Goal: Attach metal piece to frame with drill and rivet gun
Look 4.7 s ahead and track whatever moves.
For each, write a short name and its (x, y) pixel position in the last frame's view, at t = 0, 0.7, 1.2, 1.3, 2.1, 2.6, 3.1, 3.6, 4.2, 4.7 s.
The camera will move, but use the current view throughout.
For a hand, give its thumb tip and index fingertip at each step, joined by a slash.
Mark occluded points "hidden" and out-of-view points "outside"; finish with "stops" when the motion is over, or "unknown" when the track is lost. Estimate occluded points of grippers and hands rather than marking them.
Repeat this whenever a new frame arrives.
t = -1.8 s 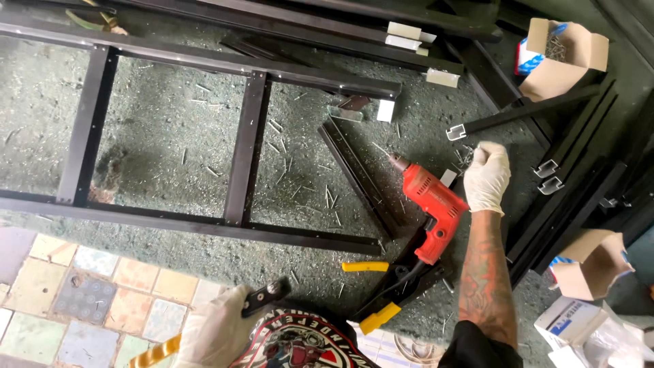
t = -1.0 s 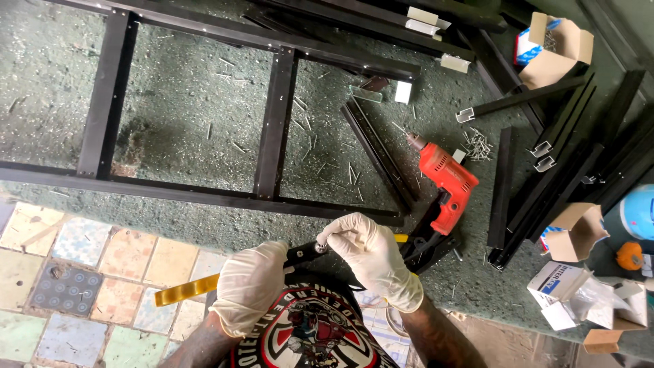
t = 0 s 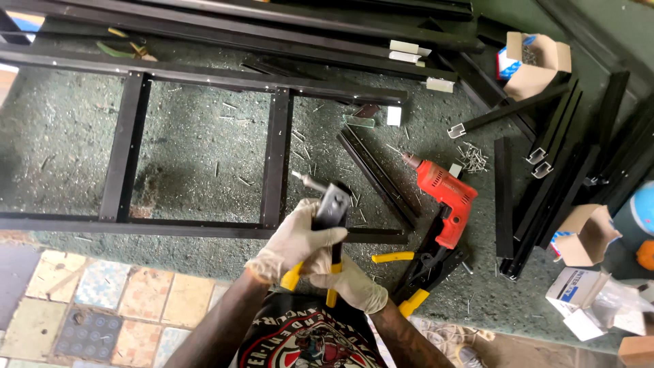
yellow-handled rivet gun: (322, 235) (318, 201) (316, 193) (311, 197) (313, 200) (317, 182) (316, 195) (315, 187) (308, 189) (307, 191)
small silver rivet: (297, 175) (307, 157) (301, 148) (287, 152) (293, 150) (292, 138) hidden hidden hidden hidden
left hand: (345, 239)/(332, 218) (285, 184)/(265, 164) (287, 182)/(267, 164) (292, 182)/(276, 164) (287, 186)/(266, 166) (287, 175)/(285, 174) (320, 167)/(323, 168) (318, 160)/(328, 167) (312, 159)/(325, 167) (312, 165)/(316, 169)
right hand: (308, 282)/(295, 247) (314, 223)/(309, 197) (318, 224)/(303, 195) (317, 225)/(299, 198) (312, 223)/(301, 199) (316, 206)/(308, 195) (323, 228)/(308, 216) (303, 194)/(298, 210) (308, 196)/(290, 214) (322, 186)/(308, 199)

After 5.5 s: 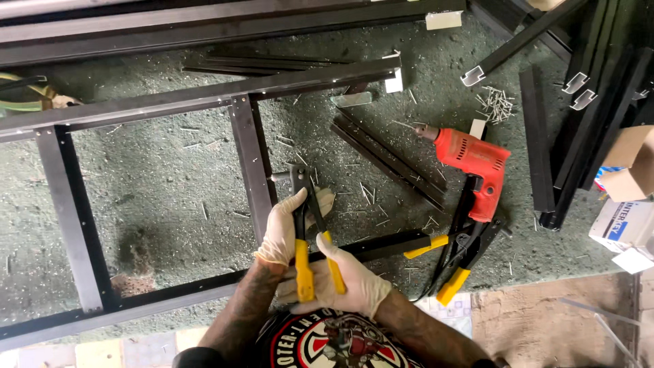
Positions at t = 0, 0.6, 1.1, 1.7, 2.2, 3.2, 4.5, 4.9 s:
black ladder-like metal frame: (74, 219) (74, 219) (74, 219) (74, 219) (74, 219) (74, 219) (74, 231) (60, 239)
yellow-handled rivet gun: (310, 227) (310, 226) (301, 231) (304, 230) (310, 224) (328, 223) (398, 187) (398, 187)
left hand: (304, 191)/(321, 191) (306, 186)/(318, 189) (299, 192)/(320, 192) (301, 191)/(309, 191) (302, 191)/(309, 188) (355, 228)/(324, 214) (285, 191)/(251, 188) (277, 198)/(251, 187)
right hand: (325, 230)/(293, 265) (332, 218)/(323, 230) (292, 244)/(283, 277) (307, 243)/(283, 267) (328, 232)/(309, 249) (327, 259)/(329, 262) (461, 213)/(449, 179) (422, 301)/(416, 247)

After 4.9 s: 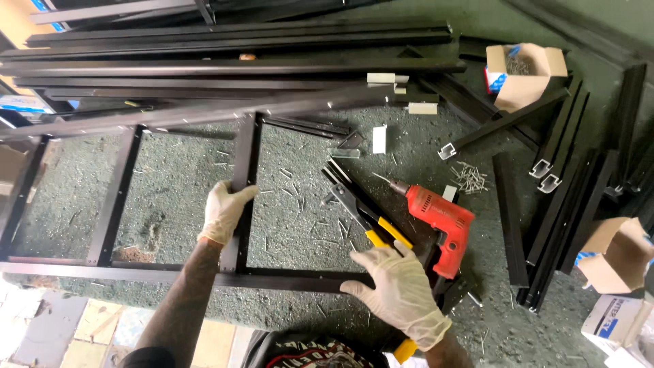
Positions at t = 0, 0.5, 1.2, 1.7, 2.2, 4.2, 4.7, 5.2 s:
black ladder-like metal frame: (115, 196) (81, 216) (49, 207) (57, 205) (113, 179) (275, 283) (342, 279) outside
left hand: (256, 189)/(244, 184) (260, 202)/(250, 195) (241, 191)/(232, 190) (279, 192)/(270, 181) (293, 137)/(305, 145) unknown
right hand: (341, 287)/(354, 253) (345, 286)/(346, 274) (344, 290)/(344, 277) (432, 331)/(423, 303) outside/(477, 296) outside outside outside

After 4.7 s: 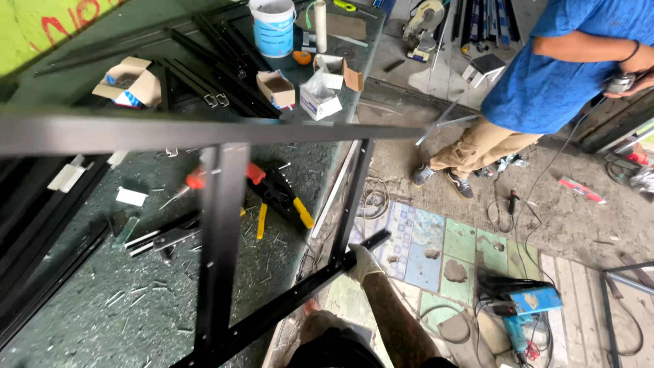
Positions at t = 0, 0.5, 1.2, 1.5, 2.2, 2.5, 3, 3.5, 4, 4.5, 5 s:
black ladder-like metal frame: (220, 245) (298, 259) (323, 166) (310, 148) outside outside outside outside outside outside outside
red electric drill: (204, 178) (204, 178) (204, 178) (204, 178) (204, 178) (204, 178) (204, 178) (204, 178) (204, 178) (204, 178) (224, 159)
right hand: (348, 242)/(347, 252) (420, 210)/(436, 215) (439, 169)/(420, 179) (422, 183)/(413, 181) (347, 231)/(330, 240) (316, 249)/(311, 247) (251, 310)/(253, 328) (229, 327)/(235, 343) (243, 307)/(255, 324) (254, 168)/(263, 156) (251, 159)/(251, 155)

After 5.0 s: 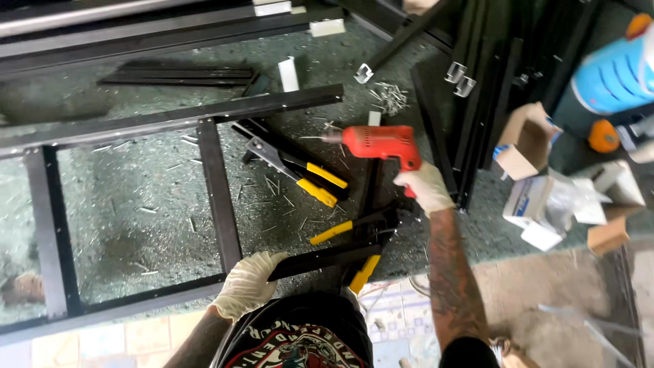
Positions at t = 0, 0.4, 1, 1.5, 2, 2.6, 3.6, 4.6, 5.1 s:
red electric drill: (381, 144) (415, 148) (412, 154) stops
thin black metal strip: (370, 189) (370, 189) (365, 199) (307, 144) (254, 176) (229, 186) stops
left hand: (272, 280)/(287, 253) (279, 277)/(284, 264) (302, 273)/(289, 247) (239, 215)/(209, 199) (227, 192)/(197, 182) (223, 170)/(205, 142) (223, 173)/(210, 147) (223, 172)/(209, 148) (220, 174)/(213, 152)
right hand: (397, 181)/(402, 176) (435, 180)/(440, 172) (339, 173)/(336, 167) (343, 173)/(344, 171) (264, 217)/(269, 209) (236, 226)/(241, 216) (244, 250)/(248, 245) (243, 256)/(242, 254) (242, 256)/(241, 250)

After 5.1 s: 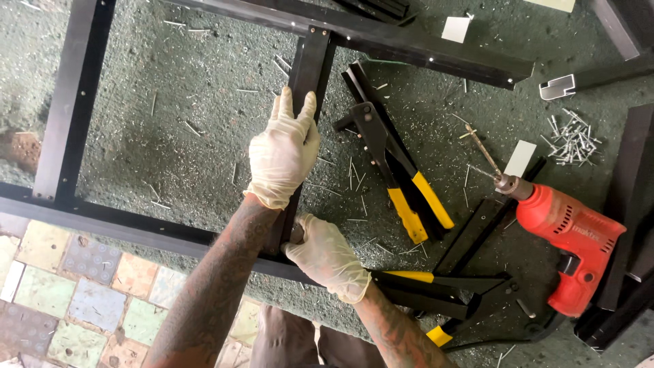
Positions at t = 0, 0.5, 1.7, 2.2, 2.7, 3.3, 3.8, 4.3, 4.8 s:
yellow-handled rivet gun: (395, 169) (395, 169) (395, 169) (395, 169) (395, 169) (395, 169) (393, 162) (424, 139) (426, 144)
right hand: (284, 248)/(284, 237) (284, 247)/(285, 231) (286, 250)/(279, 230) (289, 248)/(282, 230) (287, 248)/(282, 231) (290, 248)/(294, 215) (345, 152)/(379, 99) (400, 116)/(445, 76) (577, 257)/(591, 255)

